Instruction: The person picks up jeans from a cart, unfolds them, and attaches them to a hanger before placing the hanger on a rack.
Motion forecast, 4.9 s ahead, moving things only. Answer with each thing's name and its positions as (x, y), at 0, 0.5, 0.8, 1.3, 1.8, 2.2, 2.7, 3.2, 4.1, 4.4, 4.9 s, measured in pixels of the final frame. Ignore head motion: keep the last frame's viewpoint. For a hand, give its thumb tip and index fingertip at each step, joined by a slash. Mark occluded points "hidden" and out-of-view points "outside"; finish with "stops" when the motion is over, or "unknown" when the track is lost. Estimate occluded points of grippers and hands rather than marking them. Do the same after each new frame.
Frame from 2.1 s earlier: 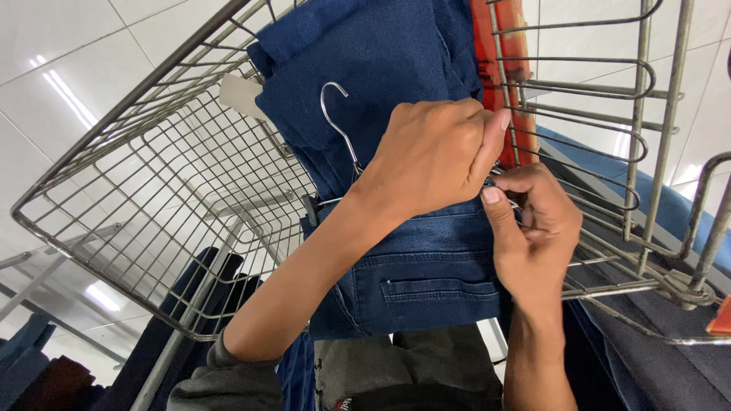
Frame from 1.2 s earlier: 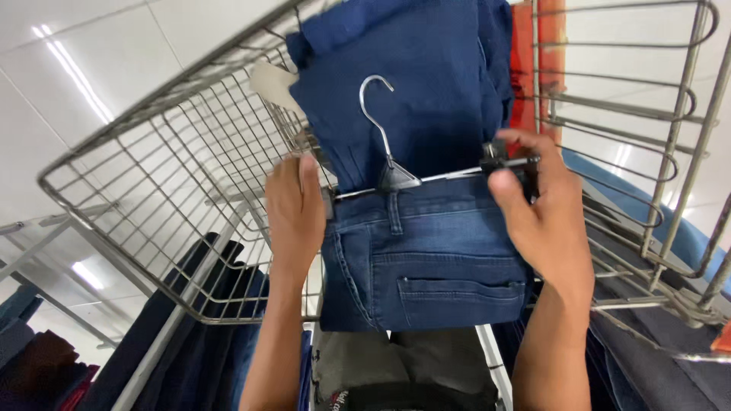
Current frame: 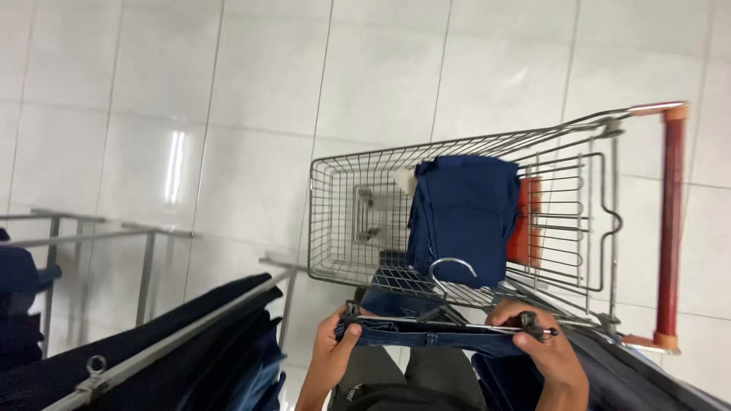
blue denim jeans: (428, 335) outside outside outside outside outside outside outside outside outside outside
metal hanger with black clips: (443, 317) hidden hidden hidden hidden hidden hidden hidden hidden outside outside
left hand: (359, 317)/(371, 315) outside outside outside outside outside outside outside outside outside outside
right hand: (514, 332)/(493, 324) outside outside outside outside outside outside outside outside outside outside

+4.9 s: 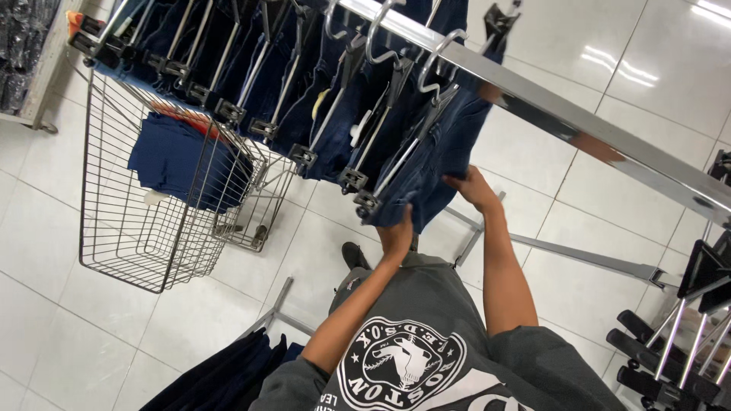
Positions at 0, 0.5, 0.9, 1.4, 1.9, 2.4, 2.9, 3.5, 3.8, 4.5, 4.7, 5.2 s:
blue denim jeans: (440, 154) (467, 162) (444, 140) (440, 139) (447, 159) (435, 153) (437, 161) (434, 162) (443, 161) (430, 146) (432, 151) (444, 141)
metal hanger with black clips: (434, 114) (451, 109) (428, 111) stops
left hand: (407, 208)/(404, 201) (445, 213)/(439, 213) (416, 191)/(407, 193) (418, 196)/(400, 188) (416, 190)/(382, 170) (424, 190)/(397, 174) (415, 198)/(398, 187) (402, 198)/(394, 195) (400, 187)/(403, 198) (394, 203)/(393, 216) (390, 208)/(388, 222) (403, 205)/(399, 222)
right hand: (444, 179)/(441, 168) (503, 165)/(510, 168) (420, 198)/(451, 161) (434, 191)/(423, 174) (470, 222)/(466, 215) (433, 210)/(433, 183) (441, 225)/(436, 201) (461, 215)/(457, 191) (466, 220)/(471, 199) (406, 214)/(413, 191) (449, 172)/(467, 156) (487, 129)/(487, 135)

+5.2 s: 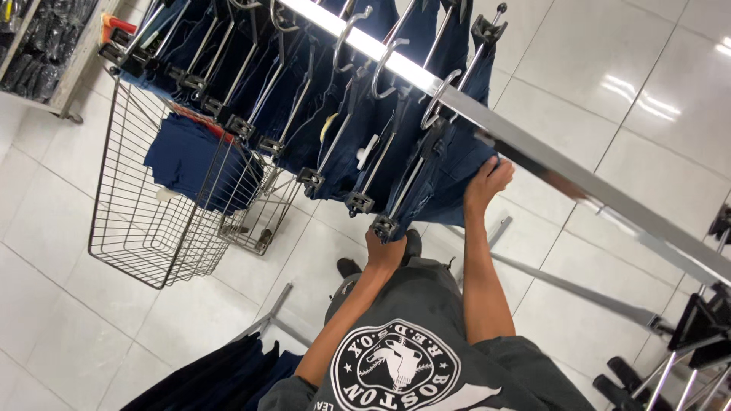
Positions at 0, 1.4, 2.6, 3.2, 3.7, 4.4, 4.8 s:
blue denim jeans: (448, 166) (428, 181) stops
metal hanger with black clips: hidden (699, 329) (718, 322) (660, 271) (537, 281) (358, 364) (250, 382)
left hand: (405, 223)/(400, 239) (478, 334)/(490, 332) outside (691, 283)/(701, 249) (533, 301)/(538, 287) (365, 365)/(384, 355) (235, 384)/(259, 371)
right hand: (495, 156)/(495, 161) outside (725, 370)/(686, 327) outside/(725, 346) (685, 349)/(627, 293) (462, 294)/(453, 287) (283, 344)/(287, 340)

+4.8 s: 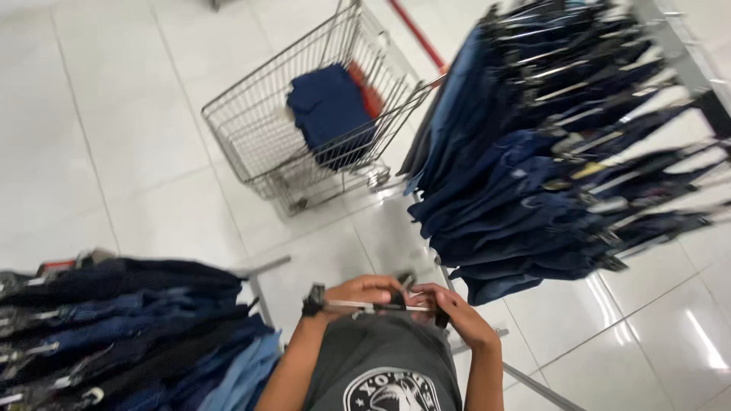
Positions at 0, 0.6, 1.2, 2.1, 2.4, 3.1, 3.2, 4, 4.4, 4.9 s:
metal hanger with black clips: (383, 305) (345, 179) (304, 170) (274, 163) (267, 163) (252, 155) stops
dark blue jeans with yellow tag: (332, 115) (332, 115) (332, 115) (332, 115) (332, 115) (332, 115) (332, 115) (334, 104) (327, 87) (323, 82)
left hand: (392, 296)/(407, 300) (322, 194)/(336, 193) (316, 158)/(320, 160) (272, 151)/(277, 157) (257, 142)/(266, 154) (241, 129)/(236, 124) (251, 122)/(251, 116) (331, 117)/(327, 130) (311, 81)/(316, 88) (298, 91)/(293, 89)
right hand: (436, 292)/(414, 293) (368, 190)/(377, 197) (336, 164)/(332, 156) (276, 157)/(261, 139) (256, 164)/(255, 150) (260, 150)/(250, 130) (285, 145)/(277, 141) (350, 101)/(363, 109) (333, 71)/(352, 89) (340, 66)/(343, 76)

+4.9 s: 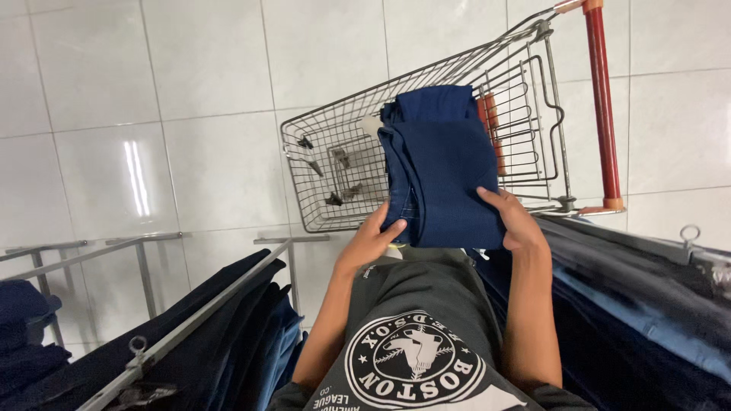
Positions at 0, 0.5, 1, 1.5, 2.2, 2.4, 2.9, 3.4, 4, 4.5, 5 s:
dark blue jeans with yellow tag: (440, 185) (412, 268) (367, 324) (404, 398) outside outside outside outside (422, 376) (427, 382) outside
left hand: (406, 222)/(398, 193) (362, 294)/(352, 262) (400, 351)/(397, 314) outside/(432, 400) outside outside outside outside outside outside outside
right hand: (474, 188)/(469, 187) (471, 260)/(471, 246) (437, 337)/(433, 322) outside/(442, 404) outside outside outside outside/(464, 400) outside/(454, 399) outside/(458, 395) outside

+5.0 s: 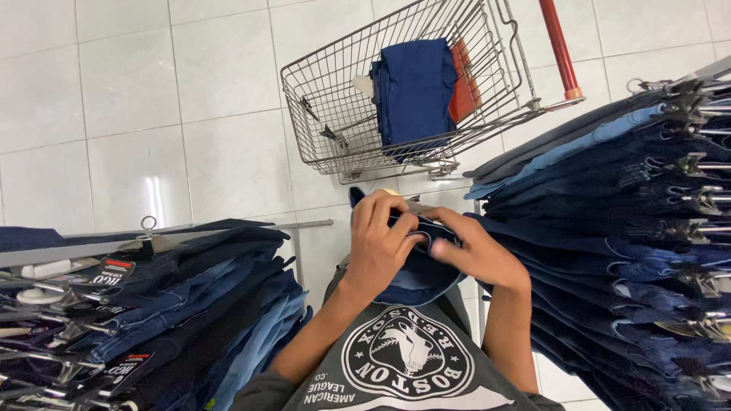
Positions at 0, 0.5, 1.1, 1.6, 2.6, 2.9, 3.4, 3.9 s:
dark blue jeans with yellow tag: (417, 251) (424, 247) (429, 234) (422, 227) (419, 231) (427, 224) (413, 235) (417, 230)
left hand: (425, 229)/(411, 228) (424, 228)/(413, 232) (390, 235)/(385, 240) (341, 224)/(341, 241) (305, 228)/(329, 242) (372, 246)/(336, 229) (333, 226)/(338, 210) (299, 233)/(304, 220)
right hand: (426, 241)/(414, 220) (436, 245)/(436, 218) (501, 213)/(490, 205) (477, 234)/(499, 194) (477, 225)/(515, 213) (519, 190)/(530, 221) (526, 217)/(526, 218) (495, 242)/(520, 225)

